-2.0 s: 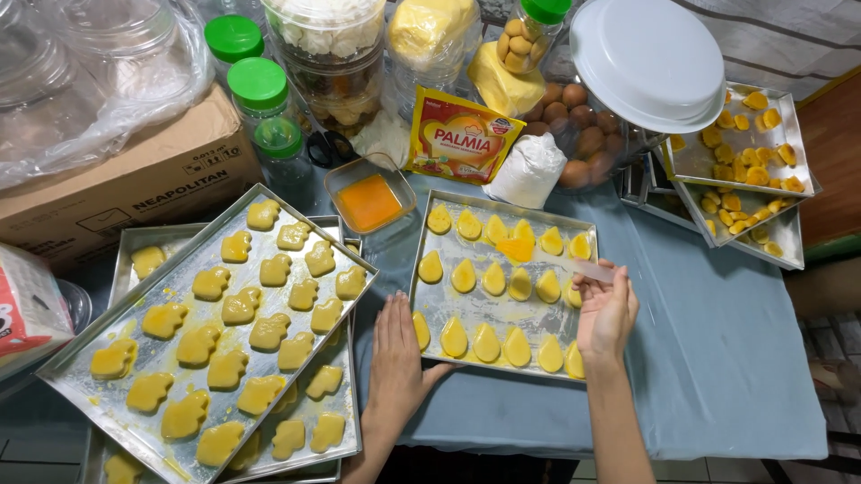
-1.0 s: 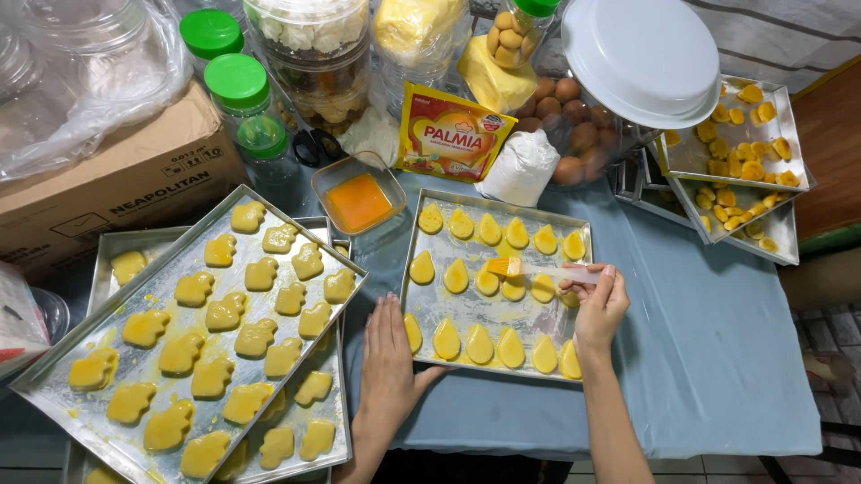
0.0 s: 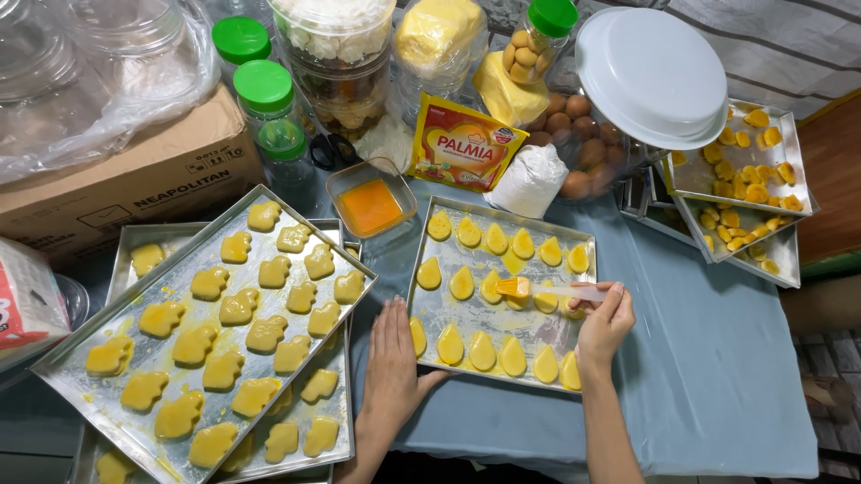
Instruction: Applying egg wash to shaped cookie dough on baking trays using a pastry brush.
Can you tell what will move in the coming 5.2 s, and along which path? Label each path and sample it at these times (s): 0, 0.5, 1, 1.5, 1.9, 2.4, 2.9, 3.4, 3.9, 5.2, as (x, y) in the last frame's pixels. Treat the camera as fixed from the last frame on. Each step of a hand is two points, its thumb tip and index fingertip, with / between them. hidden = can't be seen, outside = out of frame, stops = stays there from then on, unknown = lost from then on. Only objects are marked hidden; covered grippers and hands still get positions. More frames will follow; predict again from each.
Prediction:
pastry brush with orange bristles and clear handle: (554, 290) (547, 286) (550, 292) (549, 296) (551, 288) (514, 278) (519, 265) (510, 278) (515, 276) (483, 259)
right hand: (618, 286)/(598, 292) (610, 283)/(592, 289) (613, 285)/(592, 293) (615, 287)/(595, 294) (615, 286)/(596, 292) (577, 271)/(559, 274) (578, 259)/(563, 260) (567, 261)/(550, 266) (574, 260)/(558, 264) (539, 245)/(524, 248)

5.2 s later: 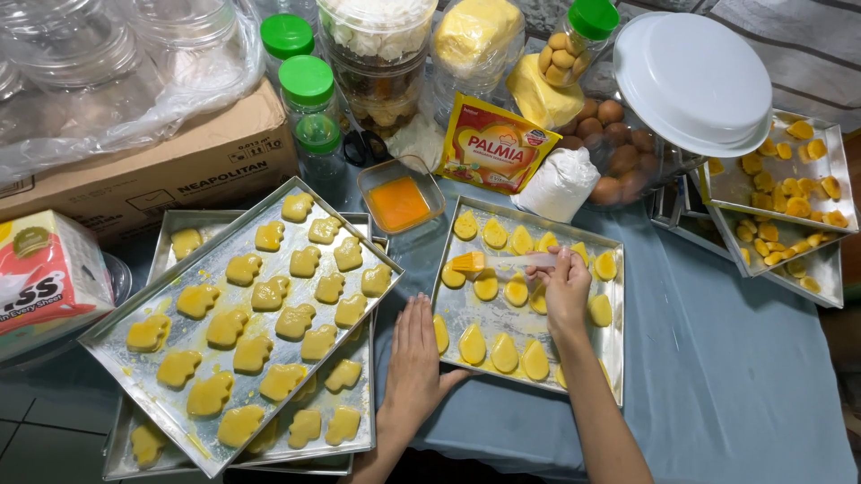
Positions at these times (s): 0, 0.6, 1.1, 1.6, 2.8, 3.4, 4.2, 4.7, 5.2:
pastry brush with orange bristles and clear handle: (506, 261) (497, 271) (509, 263) (585, 275) (595, 290) (584, 276) (588, 288) (590, 289) (590, 296)
right hand: (564, 249)/(549, 252) (552, 251)/(536, 256) (569, 249)/(555, 251) (651, 262)/(635, 268) (655, 275)/(638, 280) (643, 275)/(627, 277) (648, 277)/(633, 281) stops

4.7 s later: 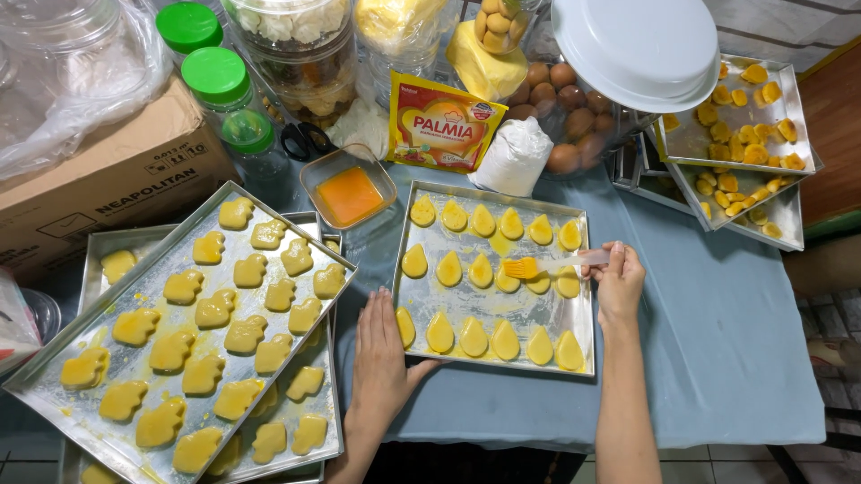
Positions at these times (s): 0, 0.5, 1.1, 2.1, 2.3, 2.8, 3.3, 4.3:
pastry brush with orange bristles and clear handle: (557, 262) (557, 269) (553, 245) (556, 264) (558, 261) (568, 266) (549, 244) (592, 265)
right hand: (618, 244)/(604, 251) (616, 243)/(602, 251) (614, 241)/(598, 242) (617, 242)/(601, 250) (620, 244)/(604, 250) (631, 246)/(615, 253) (610, 240)/(590, 240) (667, 255)/(645, 258)

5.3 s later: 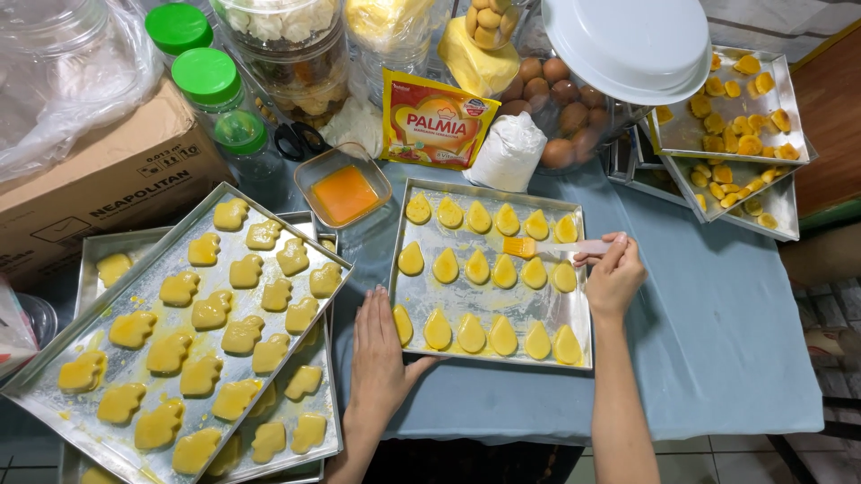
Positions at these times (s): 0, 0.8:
pastry brush with orange bristles and clear handle: (557, 247) (590, 266)
right hand: (622, 236)/(601, 243) (664, 243)/(641, 251)

